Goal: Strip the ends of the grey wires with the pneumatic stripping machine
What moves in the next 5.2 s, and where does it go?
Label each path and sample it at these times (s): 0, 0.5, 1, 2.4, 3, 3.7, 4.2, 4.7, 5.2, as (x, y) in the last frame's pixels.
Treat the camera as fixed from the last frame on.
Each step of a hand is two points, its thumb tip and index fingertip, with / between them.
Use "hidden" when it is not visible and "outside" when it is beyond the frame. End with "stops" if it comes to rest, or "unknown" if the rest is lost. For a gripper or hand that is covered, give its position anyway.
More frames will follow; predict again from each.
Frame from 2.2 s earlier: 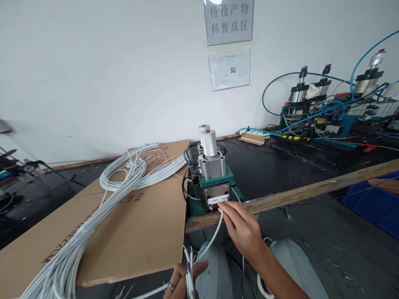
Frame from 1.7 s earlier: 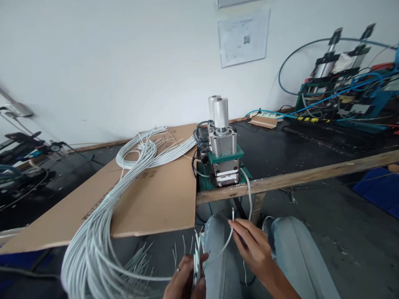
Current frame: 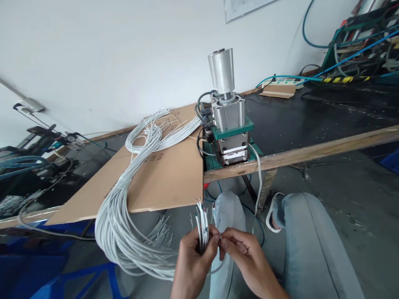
bunch of grey wires: (203, 228) (210, 229) (207, 230) (209, 221) (205, 207) (179, 176) (184, 163) stops
single grey wire: (222, 256) (224, 257) (228, 258) (227, 251) (221, 239) (235, 191) (232, 177) stops
left hand: (221, 233)/(219, 243) (216, 249)/(220, 251) (220, 243)/(221, 256) (224, 226)/(224, 241) (221, 212)/(219, 224) (200, 175)/(205, 180) (207, 161)/(210, 168) (207, 160)/(212, 166) (208, 162)/(214, 168)
right hand: (219, 239)/(219, 255) (221, 246)/(226, 262) (222, 245)/(225, 260) (225, 235)/(219, 245) (236, 242)/(222, 236) (242, 184)/(236, 181) (238, 170)/(232, 164) (239, 167)/(232, 160) (240, 168)/(232, 160)

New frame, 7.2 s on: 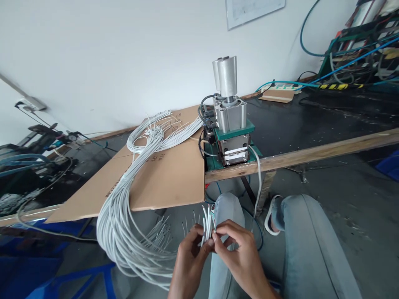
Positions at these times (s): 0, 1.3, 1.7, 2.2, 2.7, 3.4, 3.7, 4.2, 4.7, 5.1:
bunch of grey wires: (207, 228) (208, 233) (217, 237) (201, 233) (212, 235) (204, 231) (203, 224) (216, 213) (206, 182) (203, 165)
single grey wire: (215, 231) (219, 254) (222, 259) (218, 264) (219, 255) (219, 260) (222, 257) (237, 219) (237, 192) (236, 174)
left hand: (214, 237)/(213, 242) (211, 257)/(216, 256) (210, 265)/(213, 264) (214, 243)/(213, 256) (213, 257)/(215, 260) (220, 236)/(216, 251) (216, 229)/(217, 239) (233, 225)/(228, 232) (226, 185)/(223, 195) (218, 164)/(221, 180)
right hand: (215, 235)/(212, 242) (217, 254)/(224, 268) (219, 257)/(225, 271) (216, 249)/(218, 260) (220, 253)/(225, 268) (219, 245)/(219, 257) (224, 240)/(224, 254) (243, 213)/(237, 216) (249, 193)/(238, 185) (245, 171)/(235, 161)

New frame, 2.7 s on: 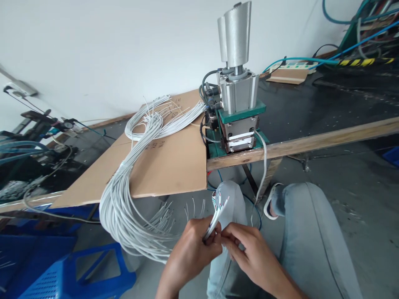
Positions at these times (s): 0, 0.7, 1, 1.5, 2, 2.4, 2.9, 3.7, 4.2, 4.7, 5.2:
bunch of grey wires: (213, 221) (206, 217) (204, 211) (218, 200) (207, 169) (204, 151) (208, 145) (207, 144) (206, 176) (180, 221) (195, 215)
single grey wire: (220, 239) (220, 244) (224, 241) (240, 206) (241, 179) (240, 161) (240, 159) (240, 159) (243, 187) hidden hidden
left hand: (214, 241)/(216, 244) (221, 222)/(218, 236) (218, 216)/(219, 225) (235, 212)/(229, 218) (230, 172)/(225, 182) (222, 150)/(224, 167) (224, 144)/(225, 160) (226, 143)/(226, 159) (222, 178)/(227, 192) (189, 233)/(192, 230) (202, 225)/(205, 230)
right hand: (221, 237)/(226, 250) (221, 230)/(220, 241) (226, 226)/(225, 238) (246, 201)/(240, 203) (253, 180)/(242, 172) (250, 158)/(239, 147) (249, 152)/(237, 142) (248, 153)/(237, 141) (253, 185)/(241, 175) (196, 258)/(192, 237) (221, 223)/(214, 219)

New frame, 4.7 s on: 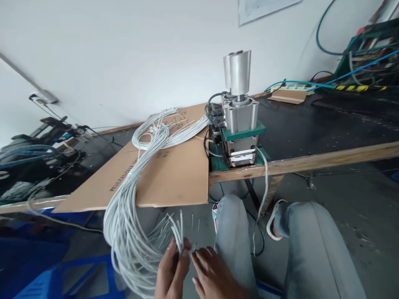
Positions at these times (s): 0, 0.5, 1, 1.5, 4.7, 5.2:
bunch of grey wires: (179, 236) (195, 230) (182, 230) (170, 231) (210, 215) (209, 206)
single grey wire: hidden (215, 243) (223, 235) (217, 255) (225, 227) (229, 220)
left hand: (188, 250)/(191, 246) (202, 242)/(205, 248) (192, 240)/(198, 247) (180, 240)/(185, 243) (224, 217)/(226, 222) (226, 208)/(227, 216)
right hand: (193, 280)/(189, 254) (222, 241)/(214, 236) (229, 224)/(223, 228) (216, 241)/(213, 253) unknown

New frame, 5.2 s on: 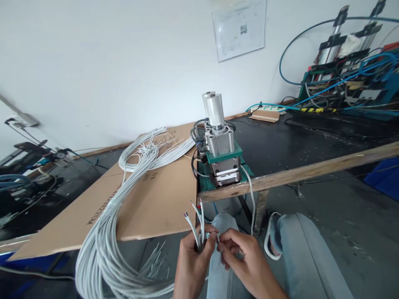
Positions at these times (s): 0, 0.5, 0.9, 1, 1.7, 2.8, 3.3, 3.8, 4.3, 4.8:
bunch of grey wires: (199, 232) (200, 232) (203, 236) (202, 234) (200, 235) (200, 237) (207, 235) stops
single grey wire: (220, 246) (226, 265) (230, 277) (229, 275) (229, 279) (223, 278) (231, 279) (232, 277) (227, 278) (227, 277)
left hand: (217, 232)/(218, 241) (221, 247)/(219, 256) (222, 256)/(219, 259) (222, 251)/(221, 255) (220, 253)/(219, 261) (220, 246)/(215, 260) (219, 261)/(221, 263) (224, 254)/(223, 261) (224, 241)/(223, 254) (226, 242)/(222, 258)
right hand: (218, 242)/(220, 253) (223, 254)/(233, 270) (224, 261)/(235, 280) (226, 260)/(234, 279) (229, 262)/(236, 281) (220, 257)/(221, 278) (228, 263)/(234, 282) (225, 259)/(232, 278) (223, 257)/(225, 277) (225, 255)/(224, 277)

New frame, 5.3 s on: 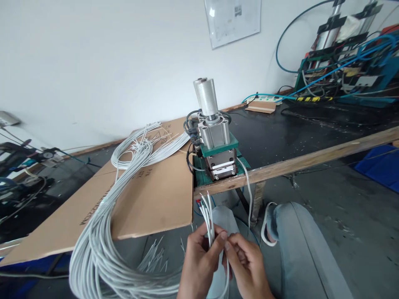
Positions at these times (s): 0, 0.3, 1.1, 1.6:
bunch of grey wires: (209, 223) (207, 221) (199, 221) (197, 223)
single grey wire: (227, 262) (226, 256) (221, 254) (225, 260)
left hand: (230, 231)/(226, 243) (226, 226)/(221, 241) (216, 224)/(217, 232) (219, 223)/(215, 239)
right hand: (224, 243)/(224, 261) (224, 235)/(219, 251) (219, 235)/(217, 254) (235, 268)/(219, 250)

